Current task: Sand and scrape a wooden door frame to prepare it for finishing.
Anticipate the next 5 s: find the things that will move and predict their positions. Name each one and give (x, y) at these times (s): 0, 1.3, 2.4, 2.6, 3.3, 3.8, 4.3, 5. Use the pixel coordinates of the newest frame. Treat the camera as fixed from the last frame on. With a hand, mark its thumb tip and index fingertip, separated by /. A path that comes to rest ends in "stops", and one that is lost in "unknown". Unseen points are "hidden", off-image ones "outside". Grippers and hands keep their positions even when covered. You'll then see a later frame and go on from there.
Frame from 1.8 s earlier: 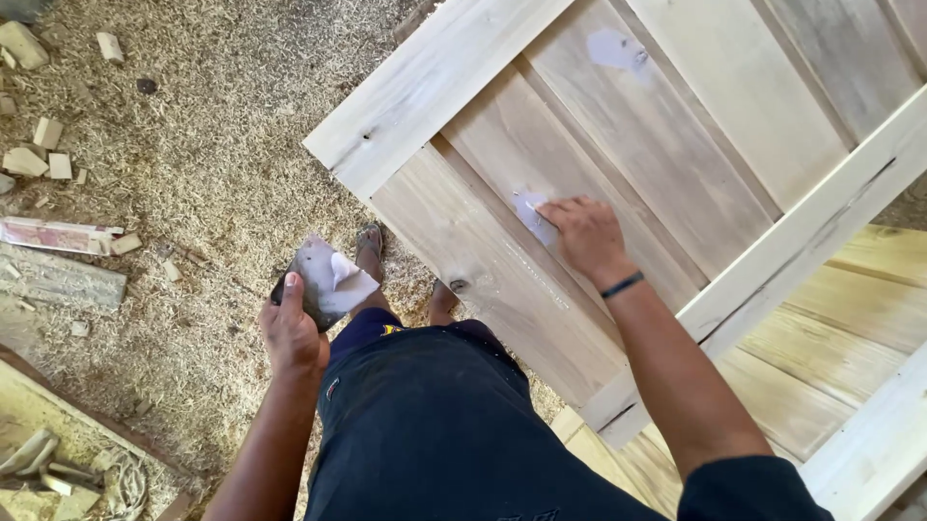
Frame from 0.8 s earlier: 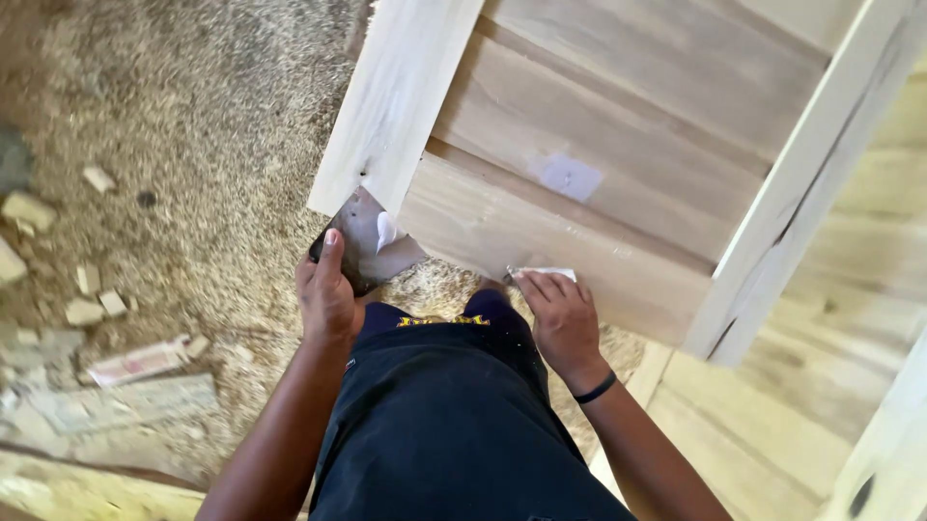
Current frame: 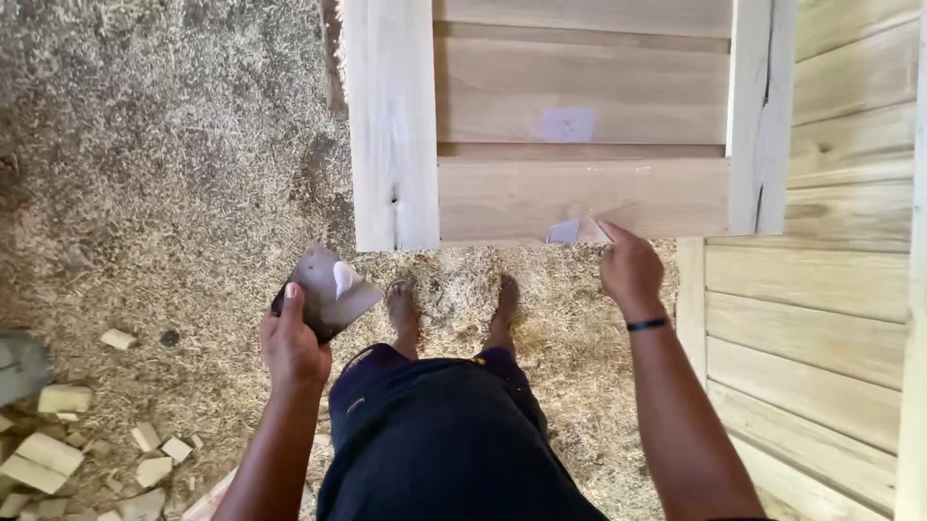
wide metal scraper with putty blob: (327, 292) (320, 301) (317, 280) (320, 282) (316, 290) (321, 286) (325, 295) (304, 292)
small metal putty scraper: (603, 232) (535, 185) (546, 177) (522, 207) (538, 177) (510, 253) (526, 251) (468, 241)
left hand: (284, 289)/(295, 283) (282, 293)/(295, 286) (276, 275)/(295, 264) (279, 276)/(299, 267) (276, 285)/(295, 275) (282, 282)/(301, 274) (283, 292)/(299, 282) (259, 288)/(278, 278)
right hand: (610, 244)/(599, 223) (545, 200)/(527, 179) (550, 189)/(542, 171) (531, 215)/(514, 202) (553, 190)/(530, 173) (515, 275)/(488, 261) (529, 276)/(504, 254) (488, 254)/(473, 235)

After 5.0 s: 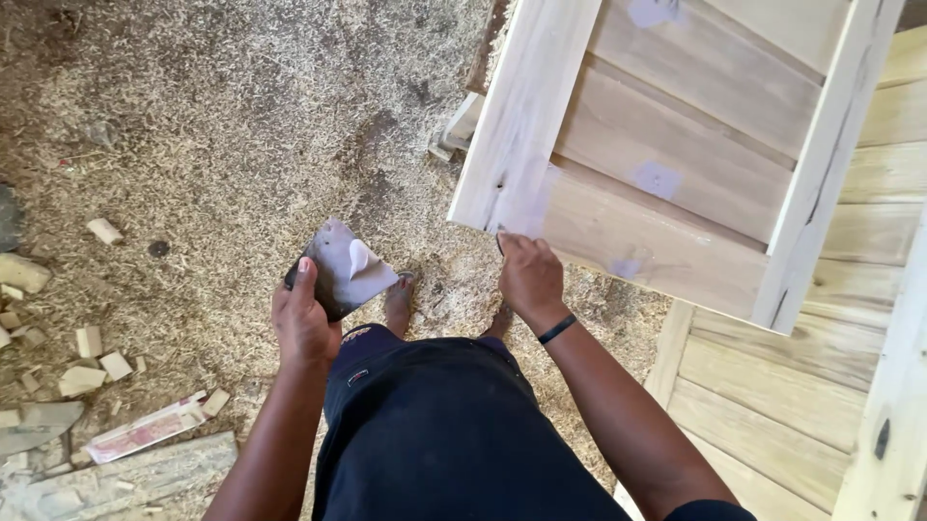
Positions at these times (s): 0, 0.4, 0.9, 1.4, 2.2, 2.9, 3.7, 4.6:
wide metal scraper with putty blob: (343, 271) (346, 261) (353, 276) (417, 259) (357, 231) (371, 235) (490, 251) outside
small metal putty scraper: (503, 239) (527, 194) (533, 222) (480, 259) (569, 227) (542, 204) (776, 315) outside
left hand: (303, 261)/(318, 254) (306, 252)/(322, 245) (315, 264)/(329, 257) (394, 248)/(411, 263) (320, 223)/(330, 212) (337, 226)/(334, 230) (468, 239)/(465, 233) outside
right hand: (521, 254)/(507, 234) (545, 204)/(520, 190) (553, 233)/(530, 221) (514, 269)/(475, 264) (560, 240)/(547, 227) (555, 214)/(533, 203) (779, 320)/(785, 298) outside/(845, 483)

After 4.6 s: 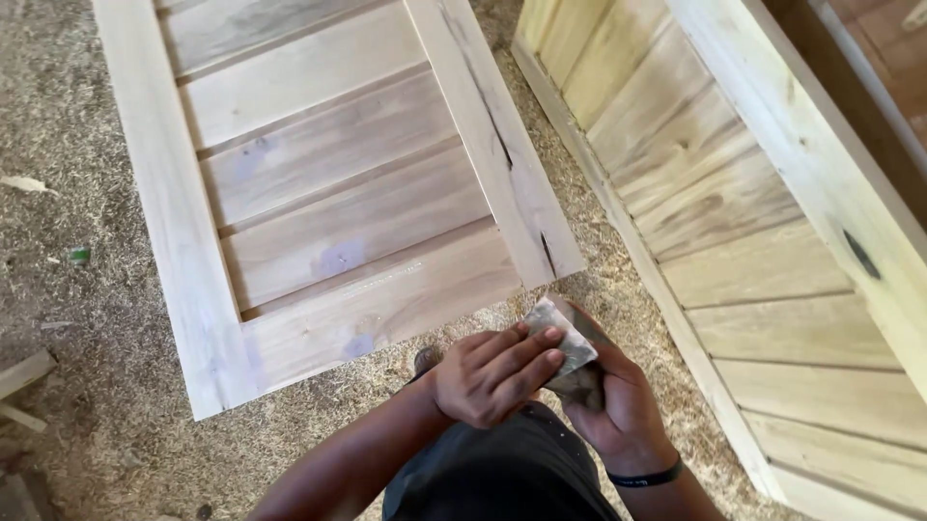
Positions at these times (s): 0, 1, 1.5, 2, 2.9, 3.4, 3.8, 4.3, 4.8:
wide metal scraper with putty blob: (559, 337) (498, 308) (521, 306) (474, 303) (359, 280) (316, 350) (307, 343) (312, 345) (314, 339)
small metal putty scraper: (578, 379) (671, 323) (592, 317) (477, 308) (453, 291) (452, 214) (458, 229) (468, 222) (516, 239)
left hand: (542, 381)/(551, 348) (505, 282)/(506, 285) (497, 275)/(516, 281) (449, 278)/(476, 275) (332, 280)/(346, 268) (284, 360)/(295, 352) (276, 354)/(287, 345) (280, 352)/(293, 343) (283, 344)/(295, 336)
right hand: (592, 339)/(565, 312) (687, 328)/(687, 291) (601, 330)/(606, 304) (492, 326)/(469, 317) (477, 295)/(448, 288) (467, 222)/(448, 211) (472, 226)/(452, 228) (478, 225)/(461, 229) (531, 258)/(501, 251)

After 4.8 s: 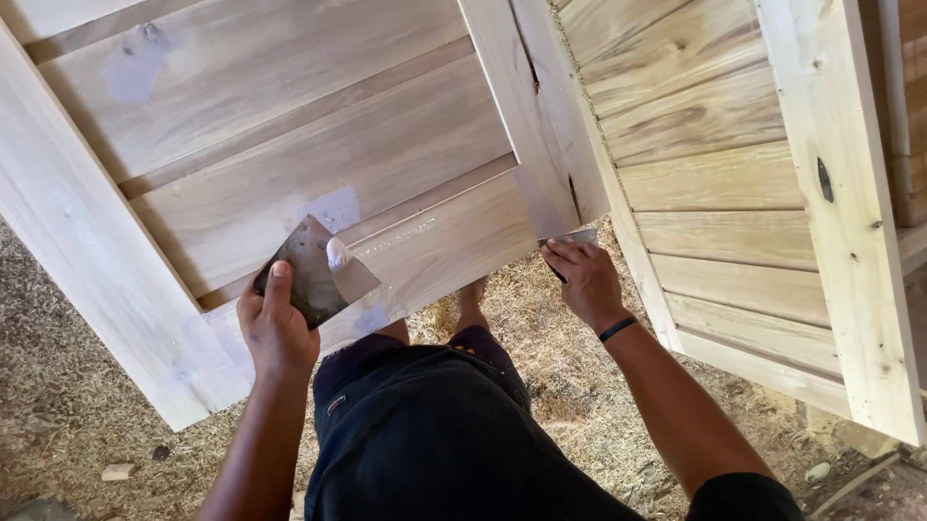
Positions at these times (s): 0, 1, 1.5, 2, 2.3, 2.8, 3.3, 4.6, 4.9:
wide metal scraper with putty blob: (317, 272) (311, 281) (324, 286) (347, 307) (354, 307) (284, 459) (307, 516) outside outside
small metal putty scraper: (566, 246) (577, 244) (643, 181) (603, 163) (558, 214) (451, 215) outside (310, 437) (357, 421)
left hand: (276, 265)/(291, 257) (270, 277)/(280, 268) (284, 282)/(290, 270) (307, 303)/(317, 291) (314, 307)/(322, 300) (242, 485)/(252, 464) outside/(293, 502) outside outside
right hand: (571, 271)/(544, 250) (581, 243)/(570, 221) (639, 194)/(633, 176) (601, 173)/(608, 150) (562, 213)/(551, 190) (459, 216)/(431, 204) outside (339, 451)/(301, 456) (364, 425)/(356, 419)

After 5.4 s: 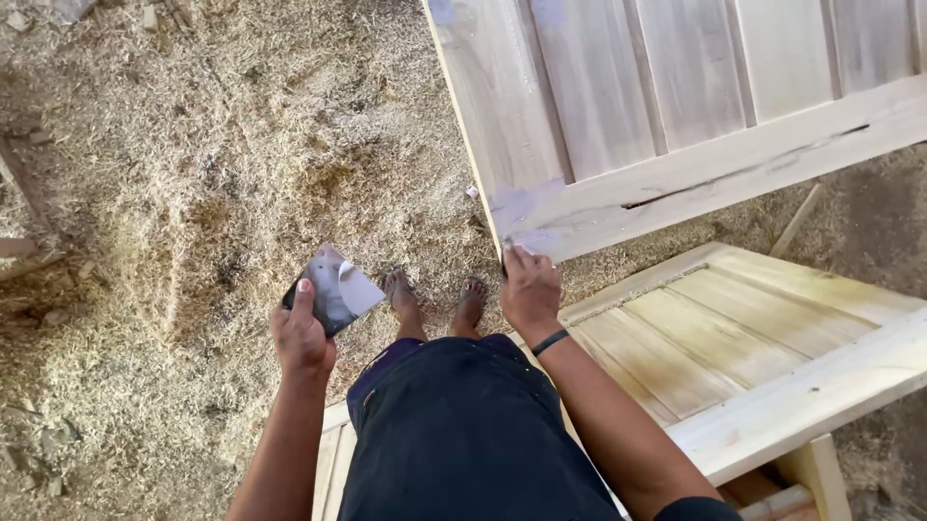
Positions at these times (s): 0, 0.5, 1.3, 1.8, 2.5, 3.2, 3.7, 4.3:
wide metal scraper with putty blob: (335, 291) (341, 295) (325, 330) (367, 359) (359, 367) (348, 385) (346, 364) (370, 343)
small metal putty scraper: (507, 253) (538, 241) (520, 258) (508, 267) (513, 242) (504, 242) (520, 268) (551, 249)
left hand: (304, 283)/(315, 277) (308, 288)/(319, 282) (293, 329)/(298, 316) (336, 363)/(339, 350) (330, 372)/(333, 359) (319, 391)/(325, 378) (314, 367)/(322, 356) (338, 339)/(350, 329)
right hand: (513, 278)/(511, 246) (531, 275)/(512, 246) (505, 288)/(496, 253) (505, 300)/(483, 278) (518, 245)/(501, 255) (523, 253)/(499, 266) (541, 272)/(517, 271) (554, 255)/(548, 236)

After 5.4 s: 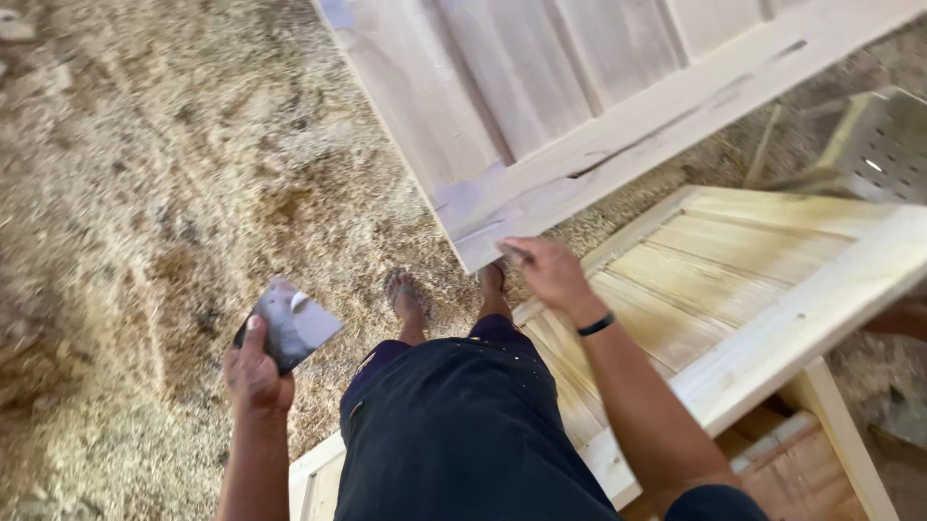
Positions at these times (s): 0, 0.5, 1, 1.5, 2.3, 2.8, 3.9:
wide metal scraper with putty blob: (288, 324) (377, 306) (444, 282) (468, 259) (526, 207) (429, 232) (417, 266)
small metal putty scraper: (513, 252) (584, 179) (584, 190) (549, 214) (561, 244) (590, 174) (605, 191)
left hand: (257, 321)/(265, 322) (348, 293)/(357, 286) (418, 271)/(425, 269) (446, 249)/(450, 250) (508, 191)/(514, 189) (407, 226)/(413, 219) (395, 259)/(400, 256)
right hand: (517, 257)/(500, 242) (579, 204)/(561, 186) (597, 203)/(581, 194) (564, 214)/(548, 205) (577, 253)/(556, 242) (589, 197)/(567, 180) (616, 196)/(599, 185)

